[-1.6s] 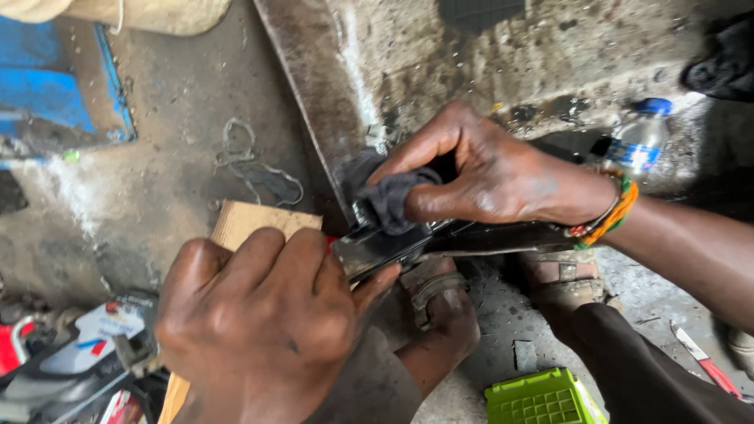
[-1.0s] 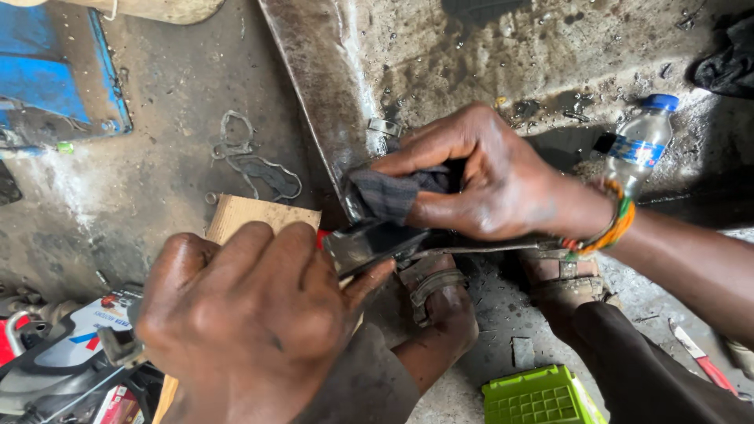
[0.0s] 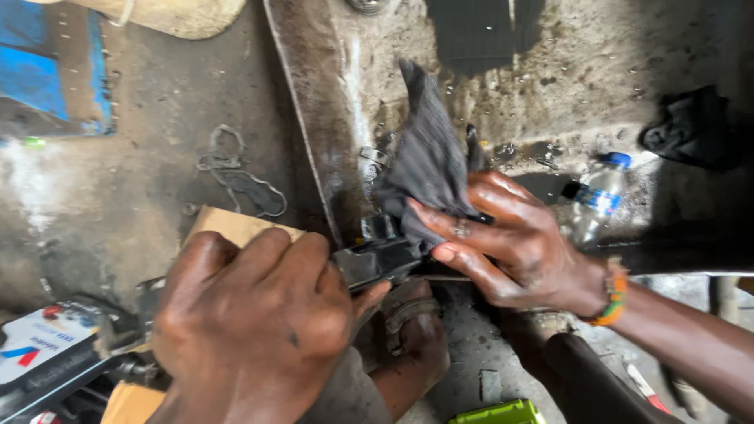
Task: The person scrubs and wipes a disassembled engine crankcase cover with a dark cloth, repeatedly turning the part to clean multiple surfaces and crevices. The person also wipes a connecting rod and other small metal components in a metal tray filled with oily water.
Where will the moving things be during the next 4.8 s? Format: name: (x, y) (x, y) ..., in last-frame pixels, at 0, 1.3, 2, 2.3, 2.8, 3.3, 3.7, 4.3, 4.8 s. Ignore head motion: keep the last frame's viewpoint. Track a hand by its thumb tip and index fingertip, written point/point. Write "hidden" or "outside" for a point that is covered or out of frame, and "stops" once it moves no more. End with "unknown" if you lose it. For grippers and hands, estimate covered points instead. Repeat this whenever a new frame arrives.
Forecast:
black metal crankcase cover: (377, 257) (350, 251) (379, 255) (381, 255) (390, 245) (372, 233) (367, 226) (359, 227) (369, 225)
dark grey striped cloth: (426, 159) (406, 223) (434, 208) (445, 216) (487, 182) (442, 200) (435, 193) (491, 164) (440, 212)
left hand: (374, 305)/(312, 304) (357, 269)/(273, 291) (400, 292)/(290, 312) (311, 255)/(300, 268) (317, 267)/(302, 306) (341, 286)/(284, 295) (378, 274)/(291, 279) (370, 273)/(281, 284) (376, 263)/(285, 283)
right hand: (444, 256)/(432, 221) (446, 270)/(432, 259) (422, 236)/(425, 219) (443, 226)/(429, 202) (460, 191)/(441, 170) (417, 206)/(425, 171) (404, 209)/(412, 169) (490, 174)/(493, 134) (428, 222)/(438, 168)

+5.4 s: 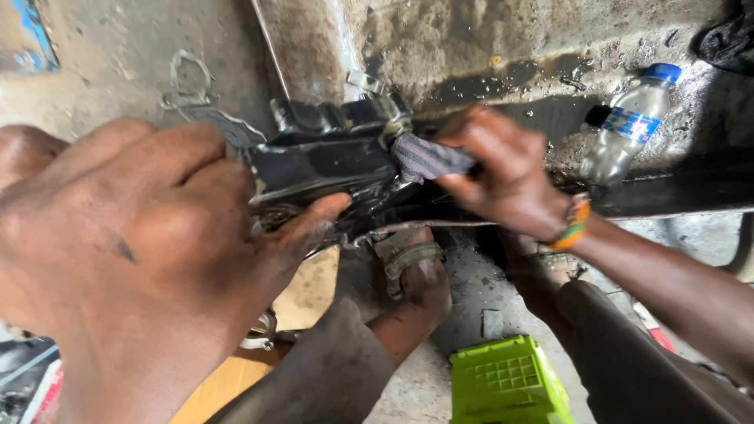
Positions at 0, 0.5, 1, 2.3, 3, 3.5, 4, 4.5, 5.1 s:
black metal crankcase cover: (325, 163) (315, 168) (332, 153) (337, 172) (335, 163) (320, 170) (319, 173) (326, 176) (347, 185)
dark grey striped cloth: (429, 158) (465, 133) (433, 171) (437, 173) (433, 159) (417, 149) (418, 153) (432, 150) (438, 166)
left hand: (328, 213)/(236, 215) (310, 230)/(231, 231) (313, 214)/(233, 210) (316, 222)/(242, 219) (305, 239)/(233, 241) (322, 233)/(240, 217) (316, 231)/(248, 212) (311, 243)/(244, 239) (309, 209)/(258, 221)
right hand: (439, 166)/(453, 145) (478, 172)/(466, 122) (421, 232)/(383, 200) (408, 253)/(391, 230) (424, 248)/(391, 218) (427, 173)/(423, 143) (441, 184)/(421, 176) (450, 191)/(433, 175) (454, 198)/(441, 189)

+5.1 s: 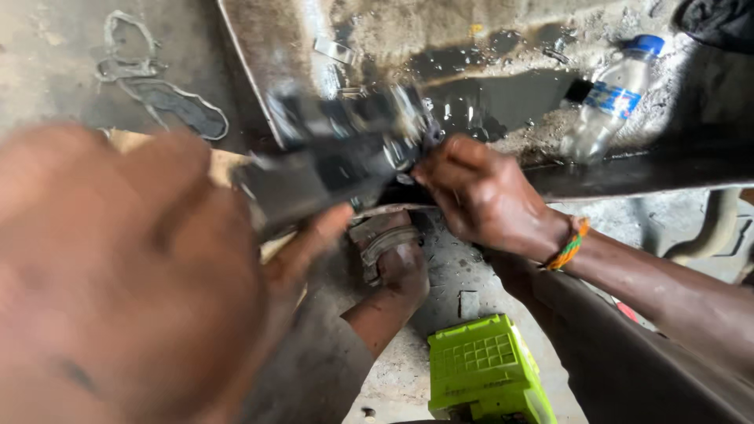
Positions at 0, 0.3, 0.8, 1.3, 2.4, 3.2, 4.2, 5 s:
black metal crankcase cover: (330, 167) (335, 157) (291, 141) (306, 141) (295, 132) (286, 124) (313, 124) (344, 158)
dark grey striped cloth: (426, 147) (429, 139) (417, 146) (443, 118) (447, 87) (396, 123) (423, 127) (442, 96)
left hand: (284, 194)/(222, 208) (302, 244)/(237, 222) (336, 172)/(230, 145) (283, 208)/(202, 201) (288, 203)/(201, 185) (288, 207)/(202, 186) (301, 193)/(199, 198) (323, 194)/(209, 216)
right hand: (443, 182)/(429, 172) (436, 141)/(424, 123) (404, 187)/(399, 160) (447, 111)/(450, 126) (435, 127)/(434, 115) (411, 114)/(396, 89) (416, 136)/(424, 111) (459, 130)/(427, 94)

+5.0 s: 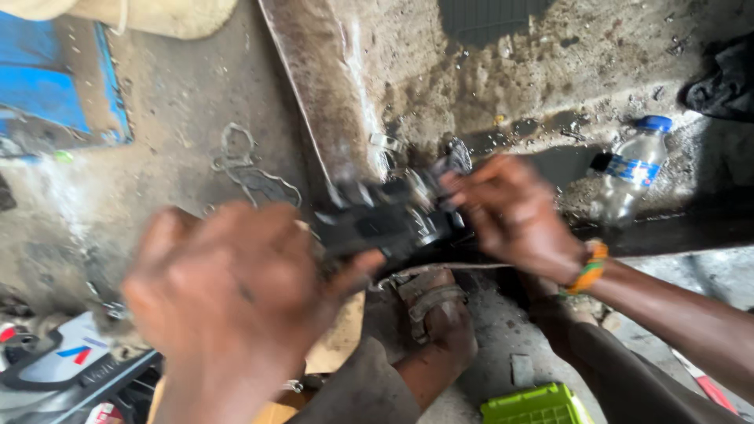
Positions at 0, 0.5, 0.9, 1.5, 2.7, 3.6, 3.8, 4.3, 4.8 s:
black metal crankcase cover: (375, 224) (386, 249) (384, 264) (389, 254) (397, 253) (373, 246) (381, 251) (383, 258) (379, 252)
dark grey striped cloth: (454, 171) (420, 177) (455, 205) (440, 186) (477, 234) (460, 220) (471, 217) (470, 237) (467, 235)
left hand: (360, 250)/(283, 266) (388, 268)/(305, 291) (375, 291)/(297, 312) (376, 284)/(308, 310) (379, 295)/(299, 304) (368, 286)/(283, 308) (381, 283)/(286, 294) (359, 301)/(275, 311) (362, 293)/(272, 307)
right hand: (471, 196)/(441, 170) (429, 172)/(423, 174) (456, 232)/(441, 203) (446, 206)/(433, 176) (496, 237)/(473, 213) (472, 216)/(450, 191) (469, 216)/(442, 190) (489, 250)/(469, 230) (484, 261)/(462, 241)

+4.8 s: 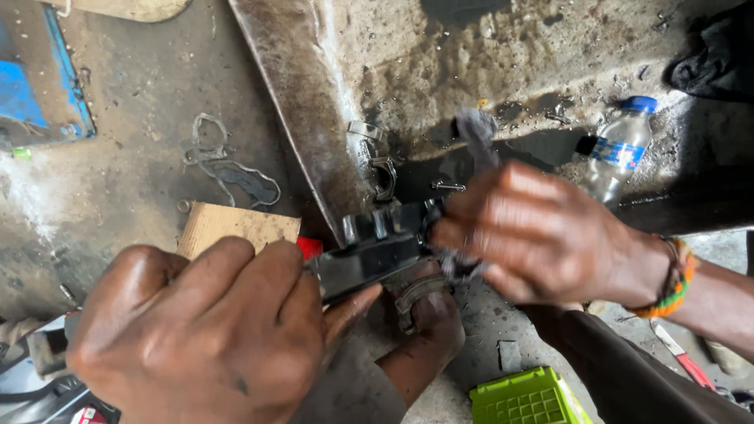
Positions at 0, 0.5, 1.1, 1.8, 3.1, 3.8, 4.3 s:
black metal crankcase cover: (370, 257) (372, 265) (379, 283) (369, 269) (380, 287) (374, 296) (380, 252)
dark grey striped cloth: (465, 230) (481, 191) (456, 187) (480, 190) (452, 216) (382, 228) (384, 247)
left hand: (353, 303)/(257, 325) (404, 307)/(289, 318) (393, 320)/(293, 340) (369, 298)/(280, 339) (327, 304)/(316, 329) (339, 310)/(327, 322) (330, 298)/(315, 311)
right hand: (484, 256)/(460, 236) (494, 229)/(458, 188) (458, 260)/(433, 226) (437, 283)/(412, 263) (441, 293)/(414, 233) (411, 294)/(362, 267) (428, 334)/(396, 294)

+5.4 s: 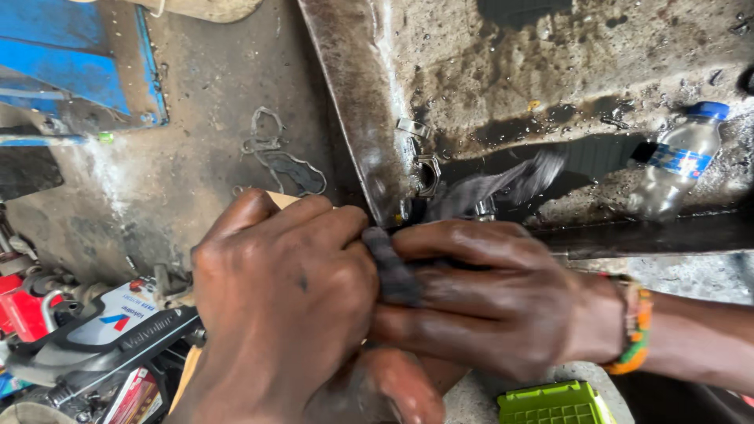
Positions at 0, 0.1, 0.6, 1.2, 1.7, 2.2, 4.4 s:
black metal crankcase cover: (406, 230) (406, 222) (394, 226) (396, 209) (426, 209) (485, 115) (362, 84)
dark grey striped cloth: (418, 236) (424, 222) (427, 227) (487, 143) (621, 43) hidden hidden
left hand: (359, 262)/(342, 277) (363, 272)/(342, 282) (355, 260)/(336, 282) (396, 261)/(307, 279) (321, 274)/(336, 245) (288, 27)/(270, 8) (344, 55)/(203, 2)
right hand: (426, 342)/(392, 310) (422, 329)/(383, 315) (430, 307)/(400, 300) (511, 144)/(494, 127) (663, 17)/outside (538, 171)/(535, 146) unknown

